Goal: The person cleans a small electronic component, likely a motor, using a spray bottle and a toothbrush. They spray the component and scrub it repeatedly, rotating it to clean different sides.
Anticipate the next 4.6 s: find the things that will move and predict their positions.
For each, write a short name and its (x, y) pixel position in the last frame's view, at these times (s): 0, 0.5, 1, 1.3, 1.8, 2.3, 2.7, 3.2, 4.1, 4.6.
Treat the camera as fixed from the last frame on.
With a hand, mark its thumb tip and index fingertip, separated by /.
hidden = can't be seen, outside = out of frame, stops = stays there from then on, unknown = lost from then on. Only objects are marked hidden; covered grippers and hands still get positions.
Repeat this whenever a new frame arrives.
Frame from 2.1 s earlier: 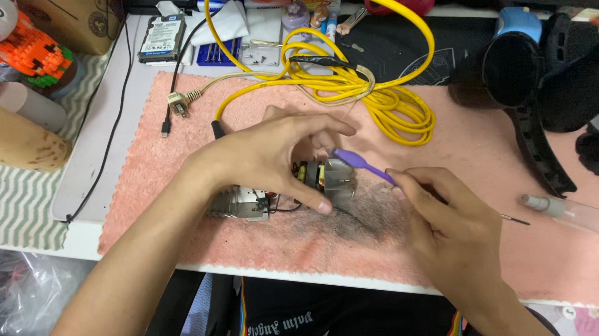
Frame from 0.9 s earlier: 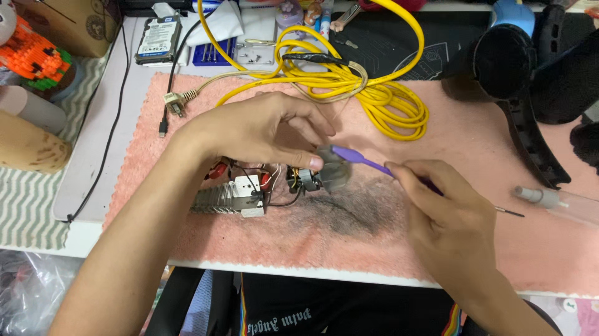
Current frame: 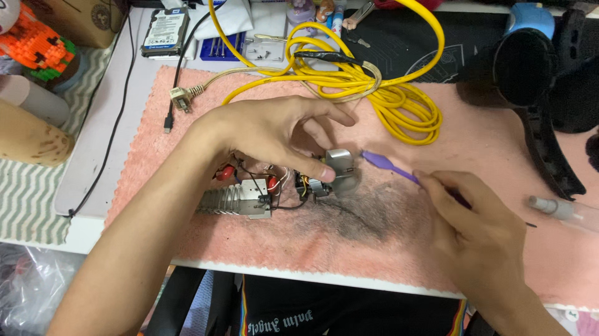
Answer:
purple toothbrush: (410, 176) (405, 176) (389, 162) (403, 170) (397, 183) (393, 176) (380, 170) (404, 176) (386, 170) (410, 169)
left hand: (330, 179)/(353, 129) (327, 178)/(354, 117) (327, 169)/(354, 115) (326, 163)/(356, 113) (329, 168)/(357, 116) (326, 163)/(354, 118) (323, 156)/(347, 146) (324, 151)/(348, 136) (333, 177)/(348, 171) (334, 182)/(326, 164)
right hand: (430, 191)/(417, 178) (423, 192)/(409, 178) (405, 171)/(390, 163) (425, 182)/(408, 170) (410, 196)/(396, 189) (409, 187)/(396, 173) (403, 178)/(382, 166) (416, 186)/(405, 176) (402, 179)/(385, 168) (419, 180)/(411, 171)

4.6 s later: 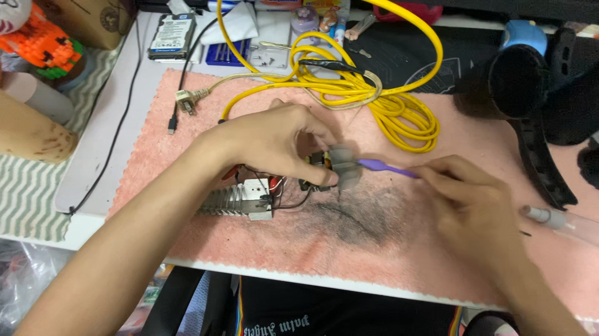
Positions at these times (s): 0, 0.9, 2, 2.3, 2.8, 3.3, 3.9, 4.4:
purple toothbrush: (408, 173) (406, 189) (407, 254) (396, 271) (399, 267) (399, 269) (411, 267) (393, 273)
left hand: (334, 183)/(327, 166) (330, 187)/(334, 171) outside/(359, 287) outside/(374, 272) outside/(375, 275) outside/(376, 275) (376, 335)/(377, 275) outside/(376, 274)
right hand: (417, 184)/(409, 175) (427, 196)/(407, 185) (420, 254)/(406, 242) (404, 266)/(393, 255) (400, 273)/(398, 270) (406, 267)/(395, 254) (413, 266)/(404, 265) (393, 273)/(384, 266)

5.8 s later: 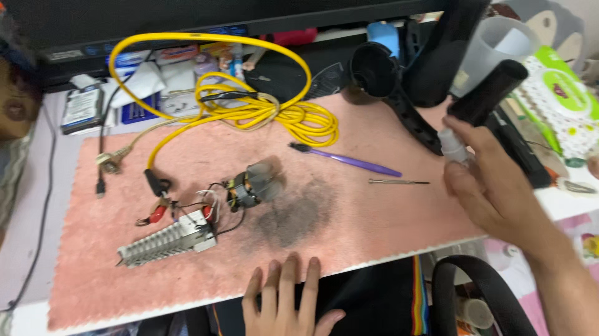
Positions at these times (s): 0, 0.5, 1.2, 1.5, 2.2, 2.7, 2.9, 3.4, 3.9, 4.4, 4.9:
small clear spray bottle: (457, 154) (303, 174) (308, 161) (314, 163) (311, 169) (284, 188) (280, 166) (263, 157) (335, 169) (269, 183) (281, 162)
small fan motor with wired heating coil: (241, 189) (241, 189) (241, 189) (241, 189) (241, 189) (241, 189) (241, 189) (241, 189) (254, 188) (203, 199) (203, 194)
left hand: (346, 313)/(314, 259) (341, 315)/(312, 260) (342, 314)/(311, 261) (346, 306)/(310, 261) (340, 314)/(307, 262) (333, 335)/(306, 276) (321, 335)/outside (222, 242)/(182, 156) (260, 212)/(265, 130) (202, 231)/(189, 151) (199, 218)/(193, 189)
right hand: (454, 166)/(447, 120) (310, 177)/(286, 159) (301, 163)/(287, 143) (305, 166)/(294, 151) (293, 164)/(284, 154) (262, 209)/(250, 180) (254, 194)/(239, 154) (244, 166)/(227, 153) (336, 181)/(316, 153) (260, 190)/(244, 173) (266, 174)/(252, 149)

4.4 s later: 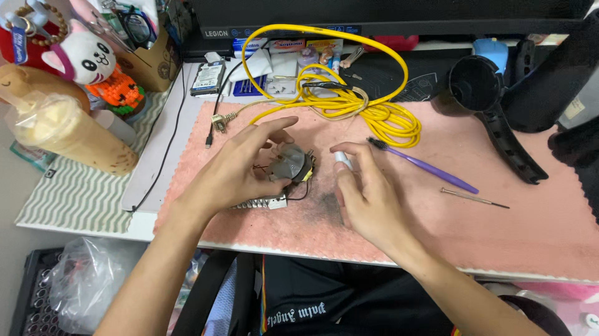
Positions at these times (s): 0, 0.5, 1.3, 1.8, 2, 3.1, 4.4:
purple toothbrush: (423, 165) (423, 165) (423, 165) (423, 165) (433, 163) (423, 173) (413, 196)
small clear spray bottle: (344, 169) (361, 152) (464, 172) (528, 210) (563, 222) stops
small fan motor with wired heating coil: (290, 166) (293, 161) (300, 162) (350, 174) (348, 172) (336, 169) (341, 170)
left hand: (287, 190)/(296, 122) (289, 178)/(295, 151) (293, 183)/(275, 154) (338, 185)/(377, 137) (352, 163)/(393, 135) (248, 188)/(255, 139) (416, 299)/(407, 240)
right hand: (341, 168)/(330, 151) (353, 153)/(345, 131) (445, 178)/(448, 137) (503, 191)/(506, 164) (441, 176)/(436, 159) (439, 197)/(433, 190) (425, 216)/(418, 210)

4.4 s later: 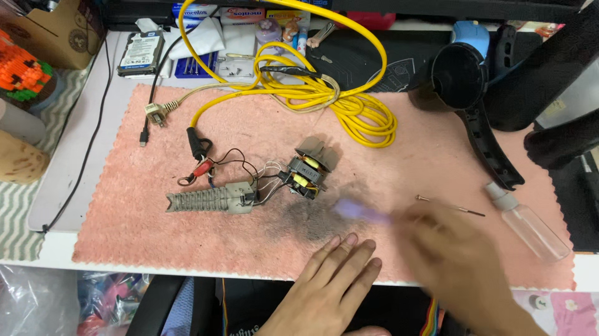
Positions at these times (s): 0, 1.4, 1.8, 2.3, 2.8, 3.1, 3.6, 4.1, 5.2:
purple toothbrush: (387, 218) (443, 201) (480, 182) (349, 188) (341, 181) (371, 194) (363, 196) (382, 203) (372, 145)
small fan motor with wired heating coil: (304, 176) (304, 176) (304, 176) (299, 178) (310, 178) (311, 178) (312, 180) (316, 181) (316, 195)
left hand: (388, 334)/(379, 262) (440, 321)/(413, 238) (427, 322)/(407, 275) (293, 192)/(261, 155) (307, 195)/(287, 141) (307, 193)/(293, 146) (312, 195)/(297, 156) (316, 199)/(293, 167) (294, 219)/(317, 153)
right hand: (399, 234)/(391, 227) (453, 208)/(448, 197) (490, 184)/(493, 182) (349, 188)/(341, 170) (358, 189)/(346, 179) (387, 204)/(377, 196) (380, 205)/(371, 202) (389, 209)/(389, 209) (398, 142)/(359, 153)

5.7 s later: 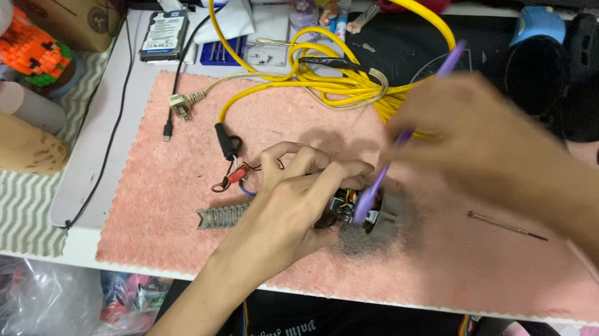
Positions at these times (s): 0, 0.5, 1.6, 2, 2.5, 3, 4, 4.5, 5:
purple toothbrush: (401, 140) (395, 157) (386, 173) (389, 185) (382, 200) (390, 199) (373, 202) (372, 201) (372, 193)
small fan motor with wired heating coil: (350, 207) (345, 212) (335, 232) (340, 236) (341, 243) (342, 248) stops
left hand: (332, 233)/(364, 175) (338, 238)/(362, 176) (339, 267)/(336, 203) (346, 267)/(326, 210) (327, 251)/(324, 217) (327, 260)/(327, 221) (326, 259)/(335, 227) (323, 260)/(335, 221) (324, 259)/(333, 220)
right hand: (384, 159)/(394, 141) (397, 176)/(380, 177) (396, 182)/(359, 189) (410, 184)/(371, 196) (392, 194)/(373, 202) (403, 194)/(386, 199) (375, 211)/(360, 214) (366, 207)/(356, 214) (377, 196)/(356, 208)

